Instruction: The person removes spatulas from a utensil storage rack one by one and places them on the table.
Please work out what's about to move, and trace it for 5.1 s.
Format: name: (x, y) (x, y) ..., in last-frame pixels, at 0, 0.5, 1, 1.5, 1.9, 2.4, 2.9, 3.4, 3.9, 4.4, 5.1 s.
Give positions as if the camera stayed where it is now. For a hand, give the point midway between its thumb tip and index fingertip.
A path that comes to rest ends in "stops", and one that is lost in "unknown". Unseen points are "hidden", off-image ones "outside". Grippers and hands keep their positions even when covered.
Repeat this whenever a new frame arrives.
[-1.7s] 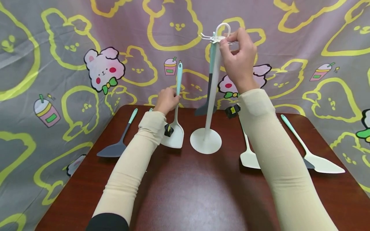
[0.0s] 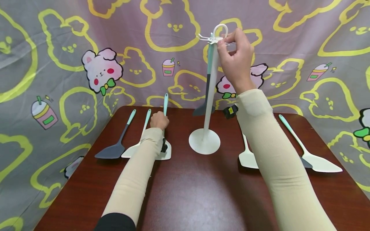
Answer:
dark gray spatula with mint handle: (208, 82) (208, 82) (208, 82) (208, 82) (208, 82) (208, 82) (208, 82) (208, 82) (204, 82) (205, 82) (196, 85)
left hand: (166, 119) (164, 123) (163, 125) (164, 126) (163, 127) (166, 114) (177, 96) (189, 103) (193, 108) stops

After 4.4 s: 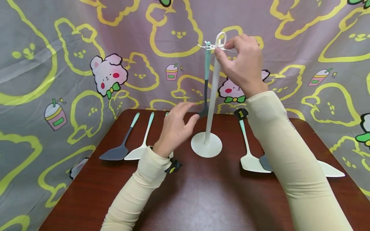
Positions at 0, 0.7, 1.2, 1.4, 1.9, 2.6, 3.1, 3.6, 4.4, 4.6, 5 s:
dark gray spatula with mint handle: (206, 86) (198, 89) (203, 90) (200, 93) (205, 94) (209, 97) (204, 96) (210, 96) (205, 98) stops
left hand: (197, 110) (197, 110) (198, 110) (198, 108) (201, 103) (199, 102) (203, 91) (210, 86) stops

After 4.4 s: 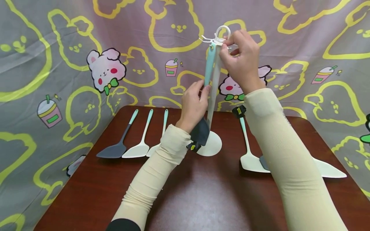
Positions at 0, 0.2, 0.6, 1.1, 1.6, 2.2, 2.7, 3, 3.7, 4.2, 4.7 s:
dark gray spatula with mint handle: (206, 95) (206, 95) (206, 94) (205, 94) (204, 94) (194, 94) (187, 96) (184, 99) (186, 106) (187, 114) (186, 122)
left hand: (209, 85) (210, 84) (209, 84) (208, 83) (207, 83) (198, 83) (190, 84) (187, 86) (188, 93) (189, 100) (187, 108)

